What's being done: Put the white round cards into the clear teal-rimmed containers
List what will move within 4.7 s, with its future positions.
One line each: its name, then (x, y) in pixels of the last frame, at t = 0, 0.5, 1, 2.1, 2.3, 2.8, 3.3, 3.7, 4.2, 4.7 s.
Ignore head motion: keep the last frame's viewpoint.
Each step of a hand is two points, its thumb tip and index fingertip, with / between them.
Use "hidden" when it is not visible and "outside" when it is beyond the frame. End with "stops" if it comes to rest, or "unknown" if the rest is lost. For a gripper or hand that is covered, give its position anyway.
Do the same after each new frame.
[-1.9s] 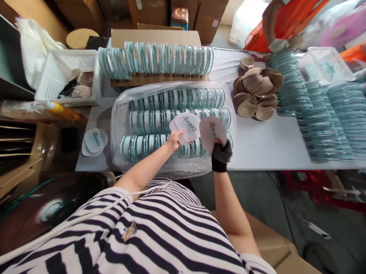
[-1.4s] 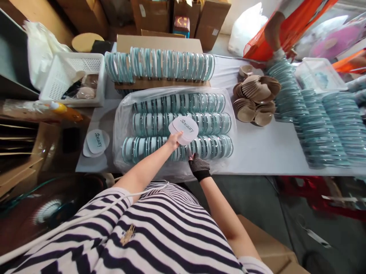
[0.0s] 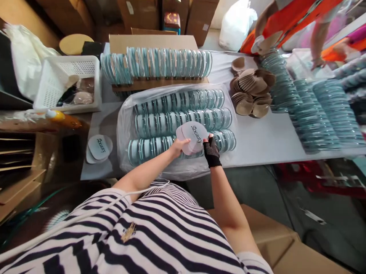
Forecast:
stack of white round cards: (190, 138) (176, 129) (174, 129) (177, 129) (176, 129) (170, 129) (165, 128) (166, 130) (167, 130) (159, 131)
white round card: (196, 134) (195, 165) (186, 150) hidden hidden hidden hidden hidden hidden hidden
white round card: hidden hidden hidden hidden hidden (179, 131) (175, 153) hidden hidden hidden
white round card: hidden hidden hidden hidden hidden hidden hidden hidden (170, 128) (178, 151)
left hand: (191, 139)/(190, 134) (178, 131)/(176, 127) stops
right hand: (204, 141)/(208, 136) (201, 165)/(202, 162) (190, 162)/(189, 159) (182, 158)/(180, 157) (182, 155)/(181, 157) (184, 139)/(186, 134) (175, 164)/(178, 161) (175, 158)/(176, 158) (182, 140)/(186, 133) (179, 158)/(184, 152)

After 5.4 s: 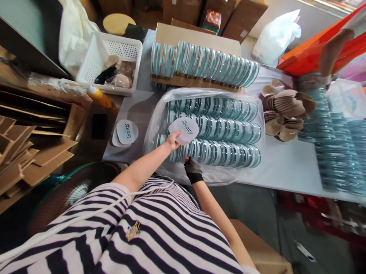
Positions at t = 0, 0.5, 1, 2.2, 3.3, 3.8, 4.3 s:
stack of white round cards: (184, 130) (178, 130) (186, 137) (174, 126) (173, 127) (171, 129) (172, 134)
left hand: (181, 131)/(182, 129) (179, 135)/(181, 130) (189, 141)/(189, 139) (173, 127)/(172, 124) (171, 129)/(172, 128) (173, 136)/(172, 129) (175, 136)/(176, 135)

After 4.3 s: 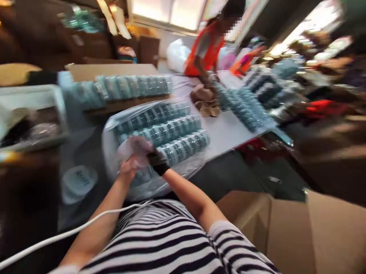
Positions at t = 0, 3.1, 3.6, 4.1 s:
stack of white round cards: (132, 152) (71, 175) (76, 178) (82, 180)
left hand: (135, 153)/(136, 151) (76, 175)/(65, 173) unknown
right hand: (149, 155)/(148, 152) (122, 178)/(131, 182) unknown

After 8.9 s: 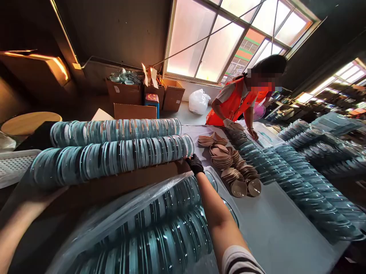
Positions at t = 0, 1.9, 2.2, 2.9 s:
row of clear teal-rimmed containers: (114, 158) (138, 140) stops
brown cardboard sheet: (114, 186) (138, 164) (141, 163) (142, 166)
right hand: (184, 157)/(188, 157) (180, 145)/(184, 146) (183, 146)/(187, 145) (188, 158)/(188, 160)

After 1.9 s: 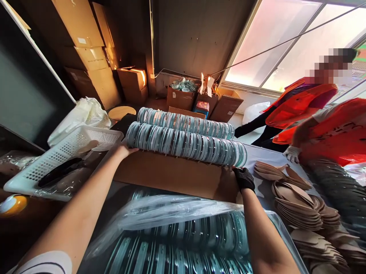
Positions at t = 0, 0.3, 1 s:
right hand: (232, 166)/(237, 169) (235, 168)/(241, 169) (238, 186)/(238, 188)

